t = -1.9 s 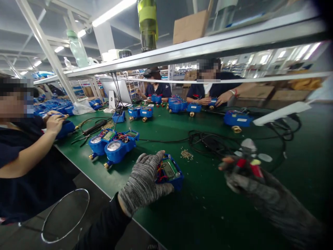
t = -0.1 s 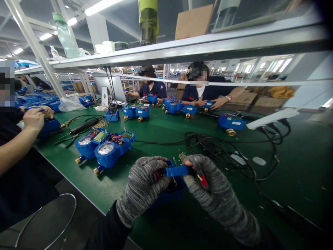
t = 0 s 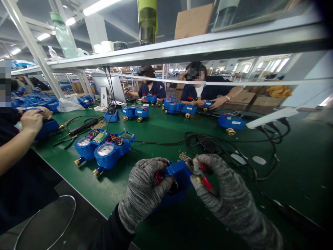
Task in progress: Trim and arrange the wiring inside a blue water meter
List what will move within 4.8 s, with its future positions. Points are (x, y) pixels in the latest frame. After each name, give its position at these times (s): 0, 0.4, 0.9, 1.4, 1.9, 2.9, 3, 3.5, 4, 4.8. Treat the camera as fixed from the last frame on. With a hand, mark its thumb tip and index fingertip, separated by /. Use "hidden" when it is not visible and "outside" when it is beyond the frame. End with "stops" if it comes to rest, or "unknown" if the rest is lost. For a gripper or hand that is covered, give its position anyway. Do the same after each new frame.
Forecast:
red-handled wire cutters: (199, 173) (192, 175) (189, 171) (189, 168) (190, 165) (196, 176) (196, 175) (197, 175) (198, 165) (213, 167)
left hand: (169, 175)/(169, 168) (165, 173)/(163, 167) (167, 174)/(165, 167) (166, 171)/(164, 163) (169, 171)/(168, 164) (169, 175)/(171, 171) (169, 176)/(172, 171) (170, 178)/(173, 173) (169, 176)/(170, 173) (171, 173)/(165, 166)
right hand: (198, 177)/(198, 159) (201, 177)/(197, 161) (202, 173)/(192, 155) (201, 173)/(190, 154) (203, 176)/(190, 159) (211, 179)/(196, 159) (211, 179)/(195, 159) (214, 177)/(194, 158) (208, 166)/(197, 154) (213, 171)/(207, 163)

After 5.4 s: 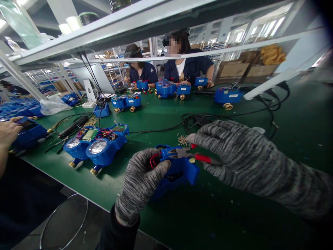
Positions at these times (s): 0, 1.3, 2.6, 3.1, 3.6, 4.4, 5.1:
blue water meter with wired display module: (172, 172) (173, 169) (177, 178) (162, 174) (162, 174) (168, 178) (172, 169)
red-handled wire cutters: (190, 154) (224, 133) (200, 162) hidden hidden (211, 165) (184, 155)
left hand: (170, 161)/(165, 154) (167, 169)/(165, 161) (173, 170)/(173, 168) (115, 194)/(117, 193) (97, 197)/(96, 191) (165, 207)/(155, 165) (175, 173)/(168, 162)
right hand: (201, 155)/(188, 138) (217, 141)/(212, 131) (211, 168)/(205, 145) unknown

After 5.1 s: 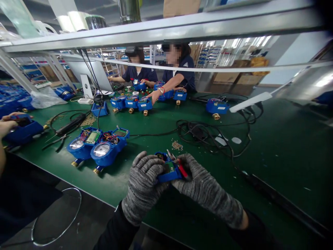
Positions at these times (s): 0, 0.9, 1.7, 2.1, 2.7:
blue water meter with wired display module: (166, 172) (163, 171) (160, 174) (166, 181) (165, 178)
red-handled wire cutters: (178, 165) (183, 160) (185, 166) (190, 166) (192, 162)
left hand: (171, 179)/(166, 171) (151, 168)/(153, 165) (147, 186)/(149, 180) (159, 187)/(154, 180) (162, 160)/(158, 158)
right hand: (174, 177)/(176, 161) (178, 170)/(180, 157) (175, 171)/(183, 157) (177, 170)/(186, 158) (180, 168)/(189, 156)

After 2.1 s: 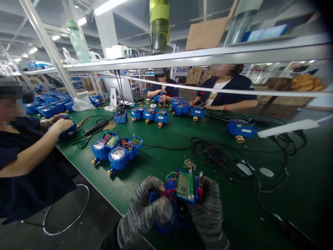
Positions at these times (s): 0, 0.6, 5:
red-handled wire cutters: (200, 187) (204, 185) (208, 201)
left hand: (166, 200)/(161, 192) (172, 174)/(168, 172) (182, 182)/(182, 186)
right hand: (186, 189)/(197, 179) (189, 187)/(201, 177) (195, 204)/(205, 190)

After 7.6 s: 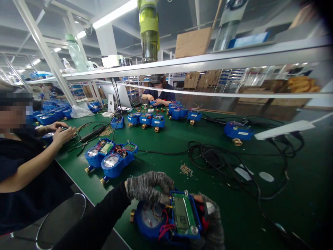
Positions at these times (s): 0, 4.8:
blue water meter with wired display module: (168, 218) (174, 221)
red-handled wire cutters: (206, 215) (259, 222)
left hand: (169, 206)/(169, 200) (168, 217)/(171, 204)
right hand: (190, 221)/(198, 199) (243, 223)/(240, 198)

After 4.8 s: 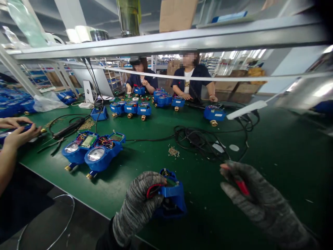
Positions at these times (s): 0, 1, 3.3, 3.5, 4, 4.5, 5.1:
red-handled wire cutters: (238, 181) (189, 183) hidden (186, 183) (188, 185) stops
right hand: (226, 185)/(224, 166) (194, 168)/(184, 164) unknown

